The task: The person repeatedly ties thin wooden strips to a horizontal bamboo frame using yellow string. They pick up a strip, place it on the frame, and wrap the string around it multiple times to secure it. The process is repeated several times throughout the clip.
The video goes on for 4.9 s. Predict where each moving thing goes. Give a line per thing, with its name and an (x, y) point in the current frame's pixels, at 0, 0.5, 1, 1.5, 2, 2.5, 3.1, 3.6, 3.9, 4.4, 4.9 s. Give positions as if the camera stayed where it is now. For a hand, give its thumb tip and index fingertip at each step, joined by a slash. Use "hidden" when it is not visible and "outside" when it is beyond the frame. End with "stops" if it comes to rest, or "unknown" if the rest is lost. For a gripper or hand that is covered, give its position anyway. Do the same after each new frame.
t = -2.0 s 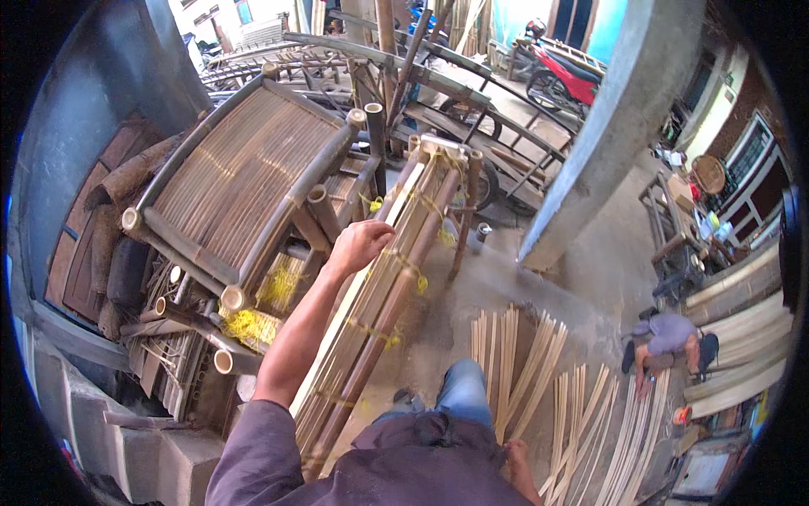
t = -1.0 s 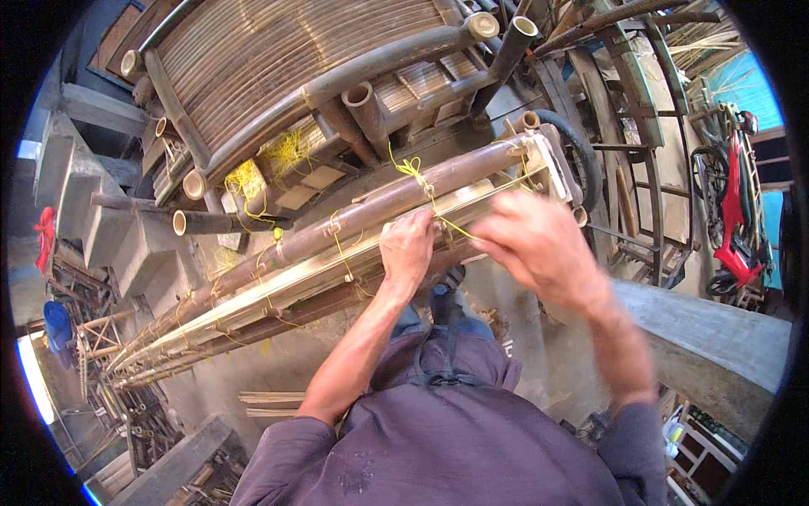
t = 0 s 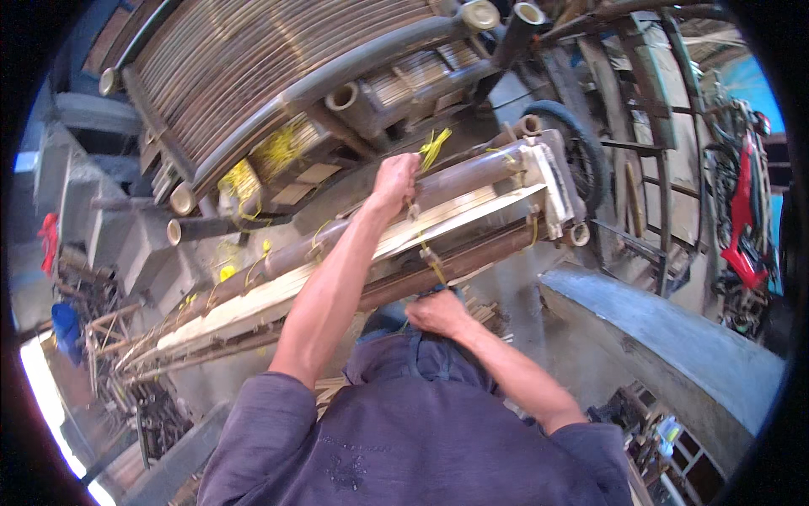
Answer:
yellow string bundle: hidden (525, 281) (467, 144) (513, 93) hidden hidden hidden hidden hidden hidden hidden
yellow string bundle: hidden hidden hidden hidden hidden (299, 222) (333, 171) (316, 206) (307, 227) stops
yellow string bundle: hidden hidden hidden hidden hidden hidden hidden hidden hidden (244, 263) (264, 226)
yellow string bundle: hidden hidden hidden hidden hidden hidden hidden (248, 263) (248, 263) (270, 249) (283, 348)
left hand: (416, 154)/(410, 169) (516, 214)/(512, 203) (510, 198)/(504, 194) (485, 96)/(487, 120) (306, 196)/(307, 188) (345, 277)/(343, 274) (304, 167)/(307, 198) (233, 222)/(246, 217) (239, 288)/(244, 278) (280, 310)/(279, 308) (246, 253)/(252, 269)
right hand: (411, 313)/(420, 314) (550, 264)/(546, 263) (457, 110)/(464, 128) (494, 285)/(501, 283) (358, 336)/(362, 316) (322, 212)/(342, 201) (348, 345)/(356, 343) (332, 292)/(328, 286) (303, 344)/(308, 332) (263, 262)/(284, 250) (288, 365)/(295, 366)

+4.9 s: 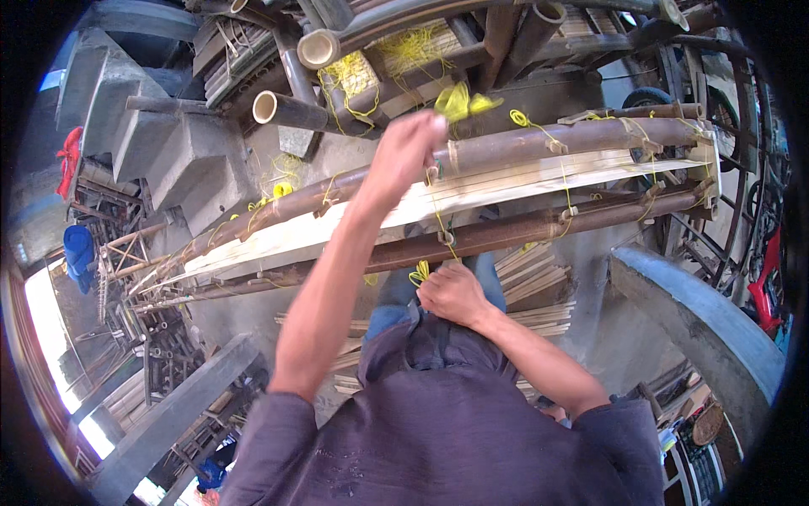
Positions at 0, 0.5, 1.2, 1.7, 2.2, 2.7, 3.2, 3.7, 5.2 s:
yellow string bundle: (458, 101) (410, 142) (410, 142) (410, 142) (410, 142) (410, 142) (410, 142) hidden hidden
yellow string bundle: hidden hidden (297, 208) (345, 133) (323, 169) stops
yellow string bundle: hidden hidden hidden hidden (283, 330) (228, 210) (285, 187) (314, 177) (314, 177)
yellow string bundle: hidden hidden hidden hidden (245, 217) (223, 172) (274, 298) (268, 304) hidden
left hand: (441, 124)/(434, 149) (308, 158)/(315, 154) (335, 234)/(332, 236) (341, 137)/(351, 156) (256, 251)/(263, 241) (272, 251)/(274, 249) (270, 174)/(273, 187) (210, 241)/(216, 230) (181, 232)/(190, 223)
right hand: (423, 296)/(434, 297) (367, 290)/(366, 286) (290, 156)/(298, 181) (358, 304)/(365, 302) (266, 316)/(273, 314) (238, 180)/(246, 198) (280, 308)/(287, 306) (239, 313)/(242, 307) (223, 310)/(232, 303)

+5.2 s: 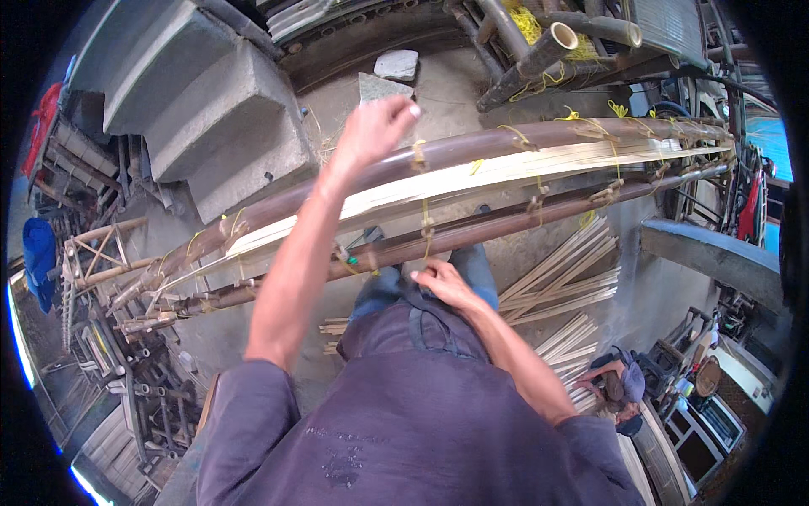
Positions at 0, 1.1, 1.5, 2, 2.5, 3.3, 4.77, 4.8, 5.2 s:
yellow string bundle: hidden hidden hidden (297, 165) (309, 124) hidden hidden hidden hidden
yellow string bundle: hidden hidden hidden hidden hidden (109, 320) (98, 361) (98, 348) (130, 321)
left hand: (417, 111)/(408, 110) (399, 104)/(409, 127) (309, 137)/(317, 138) (262, 215)/(301, 229) (326, 126)/(323, 156) (250, 256)/(248, 245) (202, 273)/(202, 267) (203, 271)/(203, 265) (210, 272)/(207, 269)
right hand: (416, 276)/(418, 266) (389, 294)/(399, 291) (345, 289)/(350, 282) (315, 134)/(343, 135) (314, 308)/(324, 305) (175, 278)/(178, 260) (144, 299)/(144, 292) (135, 291)/(134, 282) (179, 283)/(187, 277)

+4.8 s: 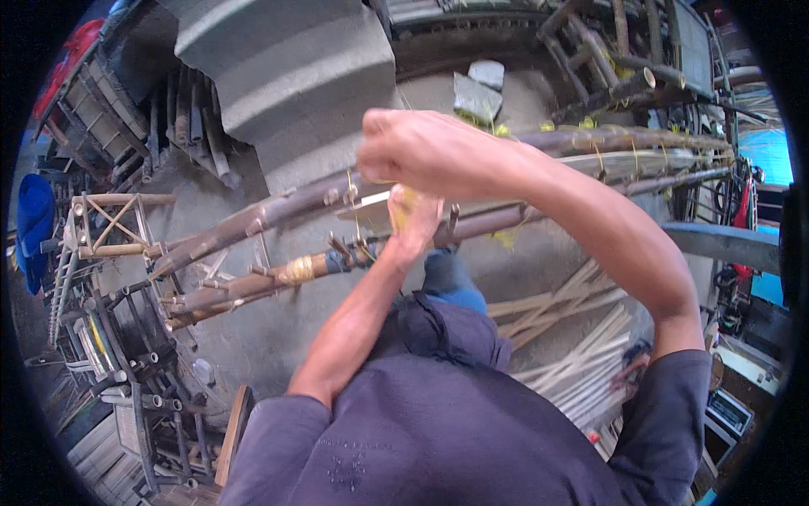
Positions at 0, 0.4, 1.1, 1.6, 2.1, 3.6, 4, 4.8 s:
long pale bamboo strip: hidden hidden hidden hidden hidden (511, 307) (521, 308) (676, 257)
yellow string bundle: (403, 209) (426, 196) (373, 78) (306, 144) hidden hidden hidden hidden
yellow string bundle: hidden hidden hidden (310, 261) (315, 130) hidden hidden hidden
left hand: (444, 187)/(440, 182) (437, 195)/(428, 193) (393, 112)/(381, 117) (359, 215)/(356, 215) (358, 212)/(352, 214) (587, 218)/(595, 203) (534, 250)/(533, 235) (644, 268)/(640, 265)
right hand: (386, 169)/(376, 160) (421, 191)/(421, 190) (390, 304)/(389, 267) (318, 228)/(331, 221) (325, 121)/(325, 144) (521, 310)/(517, 313) (514, 317)/(513, 320) (627, 328)/(640, 332)

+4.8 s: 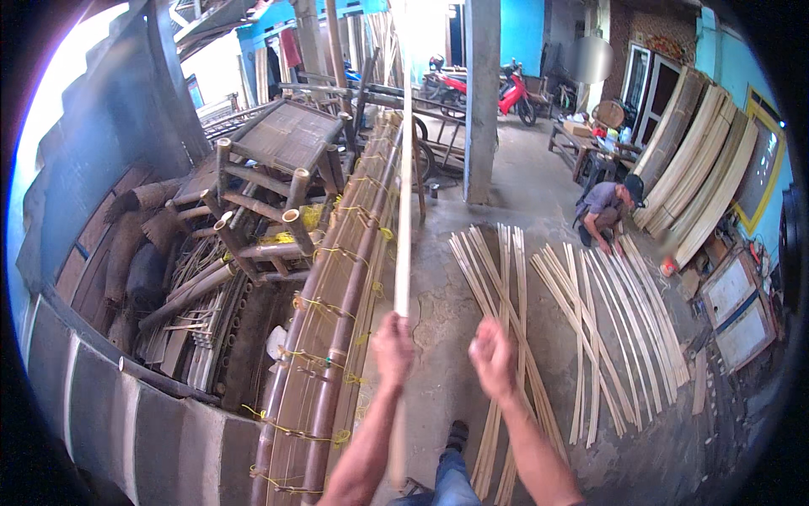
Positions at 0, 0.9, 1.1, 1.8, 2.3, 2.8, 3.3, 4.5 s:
long pale bamboo strip: (403, 272) (339, 251) (347, 211) (373, 133) (380, 147) stops
left hand: (404, 322)/(402, 325) (264, 398)/(257, 391) (312, 264)/(307, 258) (382, 129)/(381, 130) (382, 135)/(379, 137) (389, 133)/(387, 135) (390, 134)/(388, 135) (389, 118)/(385, 122)
right hand: (470, 346)/(485, 322) (498, 397)/(501, 401) (473, 276)/(472, 277) (478, 222)/(481, 227) (451, 176)/(453, 179) (419, 155)/(417, 160) (367, 109)/(364, 111) (419, 129)/(416, 131)

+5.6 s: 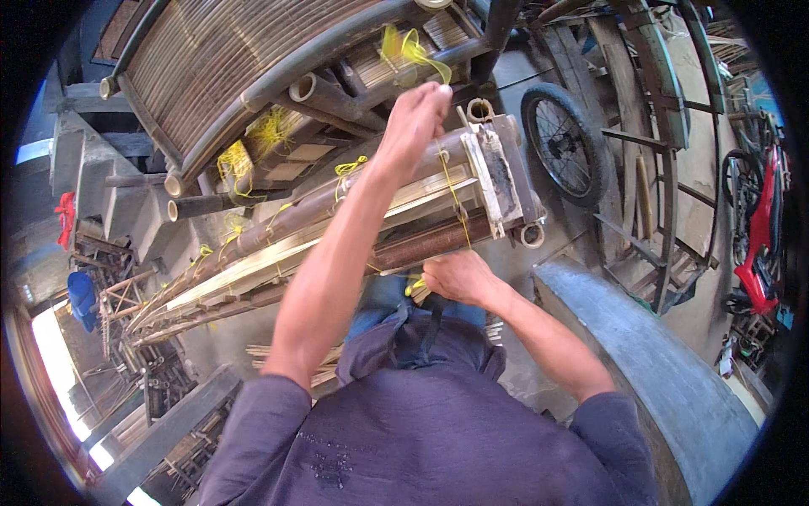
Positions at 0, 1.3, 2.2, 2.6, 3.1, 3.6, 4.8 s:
long pale bamboo strip: (272, 256) (226, 280) stops
yellow string bundle: hidden hidden (245, 222) (245, 222) (256, 318) hidden hidden
yellow string bundle: hidden hidden hidden (192, 238) (241, 225) stops
left hand: (446, 92)/(443, 112) (289, 257)/(286, 254) (218, 223)/(225, 220) (240, 280)/(240, 279) (217, 274)/(227, 274) (194, 225)/(202, 221) (192, 253)/(197, 261)
right hand: (426, 277)/(438, 276) (251, 194)/(265, 205) (265, 328)/(272, 311) (179, 253)/(194, 242) (250, 331)/(259, 330) (232, 348)/(243, 322) (222, 336)/(230, 333)

